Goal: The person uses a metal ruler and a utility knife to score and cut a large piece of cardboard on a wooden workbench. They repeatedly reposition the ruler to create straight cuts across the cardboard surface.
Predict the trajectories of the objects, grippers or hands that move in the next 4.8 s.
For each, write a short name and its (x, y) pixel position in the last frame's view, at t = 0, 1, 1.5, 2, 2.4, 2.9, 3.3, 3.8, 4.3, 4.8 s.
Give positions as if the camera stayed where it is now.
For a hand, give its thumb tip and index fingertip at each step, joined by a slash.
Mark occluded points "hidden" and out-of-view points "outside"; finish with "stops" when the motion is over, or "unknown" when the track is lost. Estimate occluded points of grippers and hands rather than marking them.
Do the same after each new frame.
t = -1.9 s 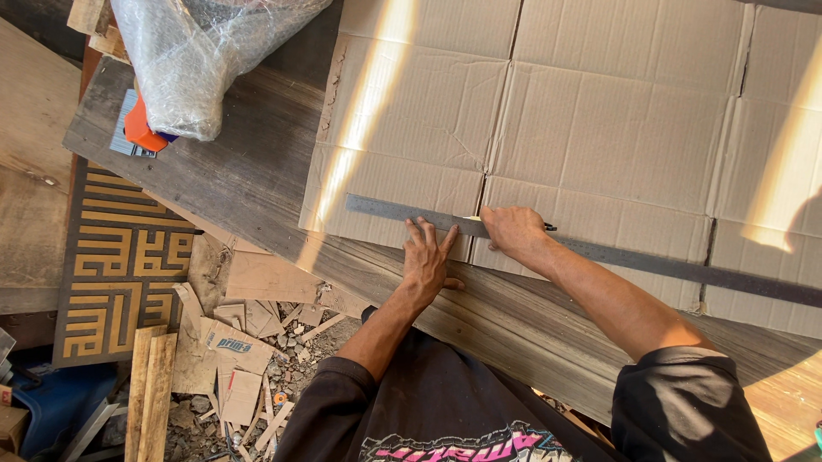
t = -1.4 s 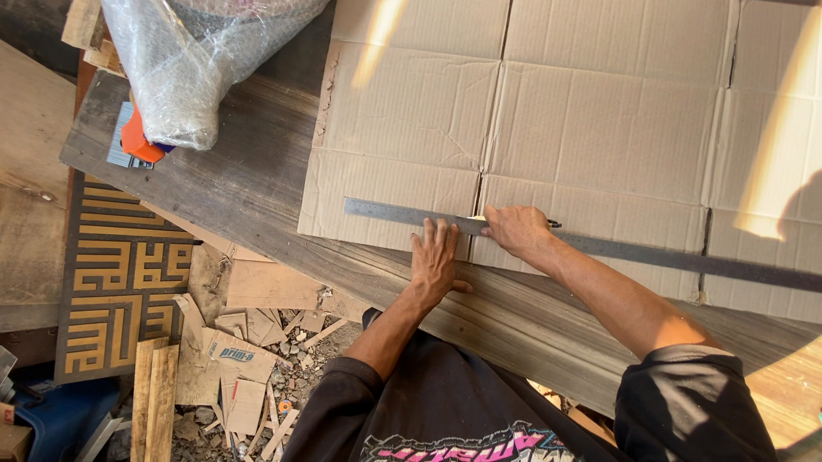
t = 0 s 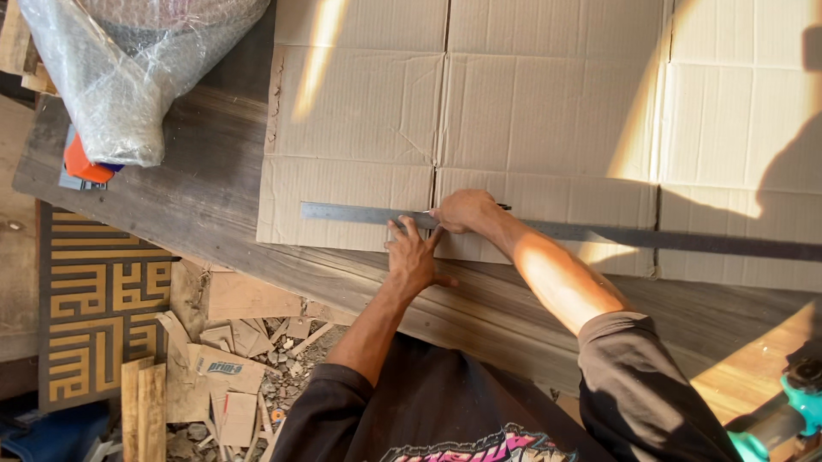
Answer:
long metal ruler: (568, 232) (568, 233) (572, 235) (575, 237) (575, 238) (584, 238) (596, 240) (623, 243) (613, 240) (620, 241)
yellow and black utility knife: (467, 209) (478, 215) (488, 217) (498, 219) (505, 220) (520, 221) (534, 221) stops
left hand: (453, 285)/(442, 226) (459, 283)/(441, 228) (461, 283)/(445, 230) (461, 283)/(446, 232) (461, 284)/(445, 232) (463, 283)/(446, 230) (464, 285)/(446, 231) (475, 287)/(453, 241) (496, 301)/(482, 236) (502, 307)/(483, 236)
right hand: (433, 215)/(455, 214) (442, 216)/(463, 220) (451, 217)/(474, 223) (462, 218)/(486, 225) (469, 219)/(493, 225) (482, 221)/(509, 228) (495, 221)/(522, 229) (521, 214)/(536, 231) (532, 234)/(540, 223) (541, 239)/(541, 221)

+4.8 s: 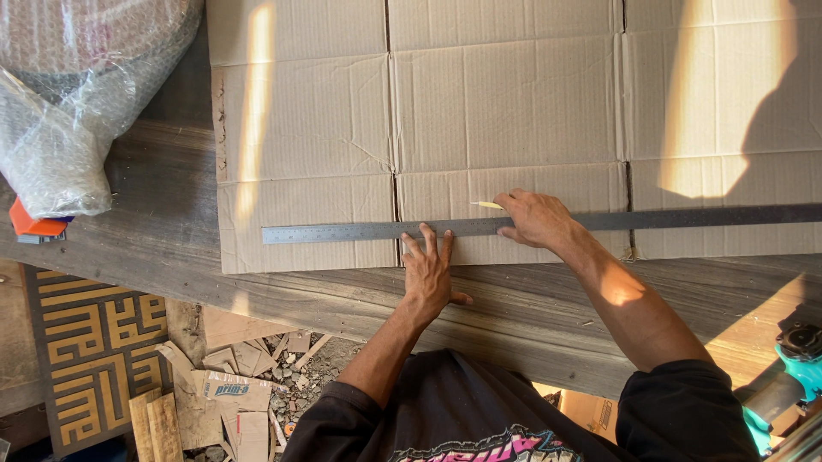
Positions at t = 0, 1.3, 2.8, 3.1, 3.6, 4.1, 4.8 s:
long metal ruler: (584, 222) (578, 221) (571, 222) (571, 221) (582, 220) (600, 220) (615, 217)
yellow and black utility knife: (497, 205) (491, 210) (500, 215) (511, 213) (528, 214) (539, 214) (557, 211)
right hand: (504, 230)/(503, 210) (488, 229)/(495, 216) (476, 220)/(489, 227) (485, 221)/(497, 229) (500, 219)/(512, 228) (511, 217)/(523, 227) (528, 215)/(539, 224)

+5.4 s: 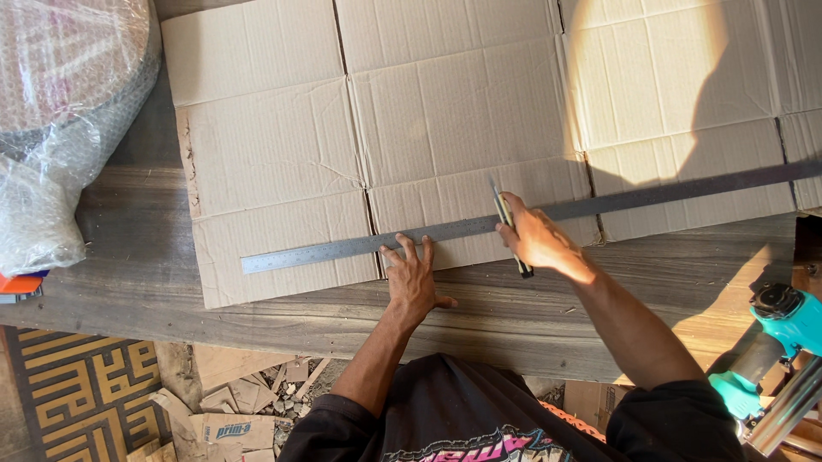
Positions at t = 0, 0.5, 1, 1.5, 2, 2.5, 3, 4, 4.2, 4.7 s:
yellow and black utility knife: (511, 228) (518, 232) (498, 247) (495, 252) (496, 254) (494, 254) (491, 249) (511, 247) (507, 249) (486, 241)
right hand: (505, 236)/(505, 200) (489, 222)/(498, 214) (475, 231)/(471, 222) (476, 232)/(473, 225) (477, 234)/(474, 226) (475, 234)/(473, 227) (474, 231)/(470, 225) (486, 223)/(486, 216) (481, 228)/(484, 217) (473, 234)/(477, 210)

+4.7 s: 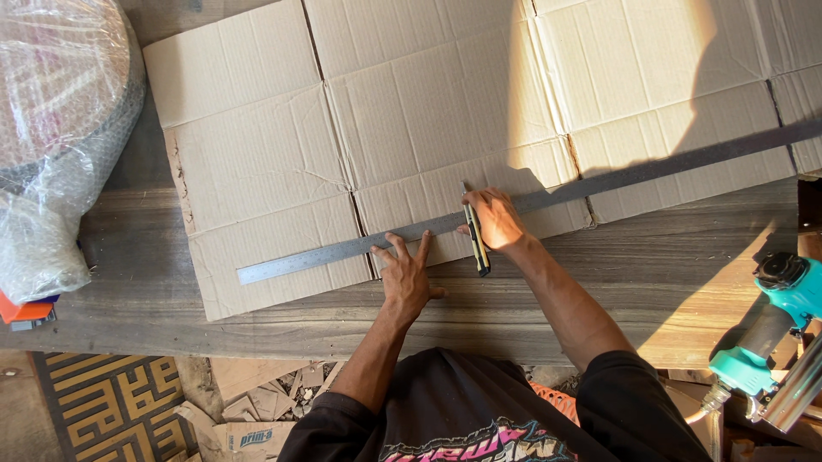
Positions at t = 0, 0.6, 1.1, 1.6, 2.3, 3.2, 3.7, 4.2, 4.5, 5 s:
long metal ruler: (542, 199) (556, 212) (569, 331) (481, 361) (489, 392) (482, 363) stops
yellow and black utility knife: (475, 234) (470, 253) (487, 315) (481, 299) (460, 321) (463, 279) (461, 276) (471, 280) stops
left hand: (447, 297)/(425, 233) (422, 245)/(387, 224) (410, 210)/(358, 198) (475, 291)/(449, 249) (466, 283)/(454, 239) (458, 293)/(445, 236) (455, 288)/(444, 232) (461, 292)/(445, 234) stops
right hand: (462, 227)/(463, 203) (463, 239)/(462, 221) (482, 293)/(497, 277) (465, 274)/(470, 264) (461, 300)/(471, 296) (452, 259)/(464, 254) (452, 256)/(464, 251) (455, 265)/(470, 253) stops

